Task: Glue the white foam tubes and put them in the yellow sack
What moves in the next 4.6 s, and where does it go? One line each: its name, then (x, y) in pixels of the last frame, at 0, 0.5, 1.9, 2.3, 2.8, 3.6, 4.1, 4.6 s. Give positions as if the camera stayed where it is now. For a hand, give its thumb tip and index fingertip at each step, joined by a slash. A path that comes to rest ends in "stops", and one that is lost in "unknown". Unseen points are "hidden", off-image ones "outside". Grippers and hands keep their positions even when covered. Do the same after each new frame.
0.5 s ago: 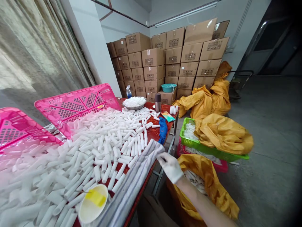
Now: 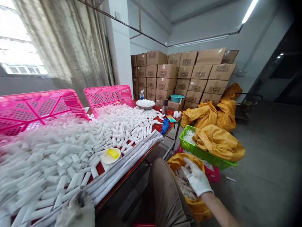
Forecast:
left hand: (89, 193)/(83, 191) (82, 201)/(81, 197) (115, 159)/(102, 154) (119, 158)/(105, 152) (119, 157)/(107, 152) stops
right hand: (184, 167)/(184, 160) (170, 165)/(169, 161) (119, 128)/(120, 126) unknown

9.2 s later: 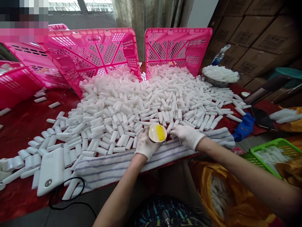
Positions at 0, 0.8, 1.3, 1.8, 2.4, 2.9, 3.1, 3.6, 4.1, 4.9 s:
white foam tube: (173, 133) (163, 130) (163, 132) (164, 133) (170, 137) (172, 145) hidden hidden hidden hidden
white foam tube: hidden hidden (137, 136) (141, 133) (159, 141) (166, 147) hidden hidden hidden hidden
white foam tube: hidden hidden hidden hidden hidden hidden hidden (188, 124) (192, 123) (163, 133)
white foam tube: hidden hidden hidden hidden hidden hidden hidden hidden (136, 138) (142, 139)
left hand: (163, 140)/(153, 126) (141, 143)/(136, 136) (139, 137)/(137, 135) (145, 133)/(142, 132) (161, 142)/(160, 139) (164, 137)/(166, 146) (155, 141)/(155, 142) (140, 142)/(134, 134) (142, 136)/(138, 134) (148, 139)/(144, 137)

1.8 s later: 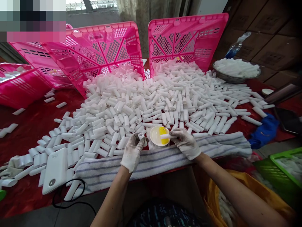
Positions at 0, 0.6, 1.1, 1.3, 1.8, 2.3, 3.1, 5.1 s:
white foam tube: (168, 136) (173, 142) (175, 151) hidden hidden hidden hidden hidden
white foam tube: (141, 136) (161, 146) (169, 153) hidden hidden hidden hidden hidden
white foam tube: hidden hidden hidden hidden (195, 127) (199, 127) (166, 136) hidden
white foam tube: hidden hidden hidden hidden hidden (137, 141) (143, 142) hidden
left hand: (145, 137)/(143, 135) (163, 148)/(162, 143) (166, 142)/(169, 151) (156, 147)/(157, 147) (141, 145)/(135, 136) (143, 140)/(140, 136) (149, 143)/(145, 140) (142, 133)/(139, 129)
right hand: (170, 136)/(170, 134) (174, 138)/(174, 138) (174, 140)/(173, 148) unknown

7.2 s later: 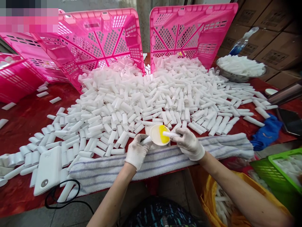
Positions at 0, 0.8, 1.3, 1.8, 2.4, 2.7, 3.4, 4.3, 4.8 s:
white foam tube: (171, 135) (174, 148) (187, 161) hidden hidden hidden hidden hidden hidden
white foam tube: (147, 140) (161, 150) (181, 162) hidden hidden hidden hidden hidden hidden
white foam tube: hidden hidden hidden (192, 125) (172, 133) (168, 133) (168, 136) (173, 142) (181, 161)
white foam tube: hidden hidden hidden (133, 135) (144, 138) (145, 140) (142, 137) (160, 145) (176, 162)
left hand: (152, 141)/(148, 137) (168, 153)/(164, 148) (179, 155)/(179, 158) (128, 136)/(124, 131) (147, 139)/(143, 134) (148, 141)/(145, 137) (147, 138)/(145, 134) (164, 149)/(161, 140) (176, 153)/(179, 161)
right hand: (171, 136)/(174, 138) (178, 144)/(177, 141) (193, 152)/(190, 159) (187, 127)/(184, 127) (178, 132)/(172, 130) (169, 134)/(169, 130) (171, 138)/(169, 131) (176, 139)/(176, 136) (183, 153)/(182, 161)

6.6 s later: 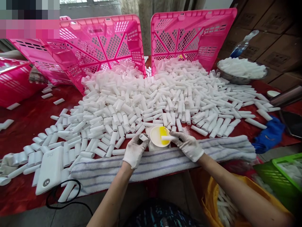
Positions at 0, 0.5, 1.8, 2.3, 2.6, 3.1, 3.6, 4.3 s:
white foam tube: (168, 138) (168, 143) (174, 165) (255, 198) hidden hidden hidden hidden
white foam tube: (143, 137) (142, 136) (167, 163) hidden hidden hidden hidden hidden
white foam tube: hidden hidden hidden (199, 131) (196, 130) (173, 137) (167, 133) (168, 140)
left hand: (149, 139)/(148, 136) (148, 137)/(147, 133) (166, 148)/(171, 164) (130, 151)/(132, 145) (126, 150)/(126, 145) (147, 139)/(143, 135) (149, 138)/(147, 134) (150, 138)/(145, 135)
right hand: (171, 140)/(169, 133) (171, 144)/(174, 144) (173, 160)/(177, 164) (235, 157)/(242, 156) (194, 129)/(195, 127) (179, 133)/(170, 133) (171, 136)/(169, 130) (171, 142)/(170, 138)

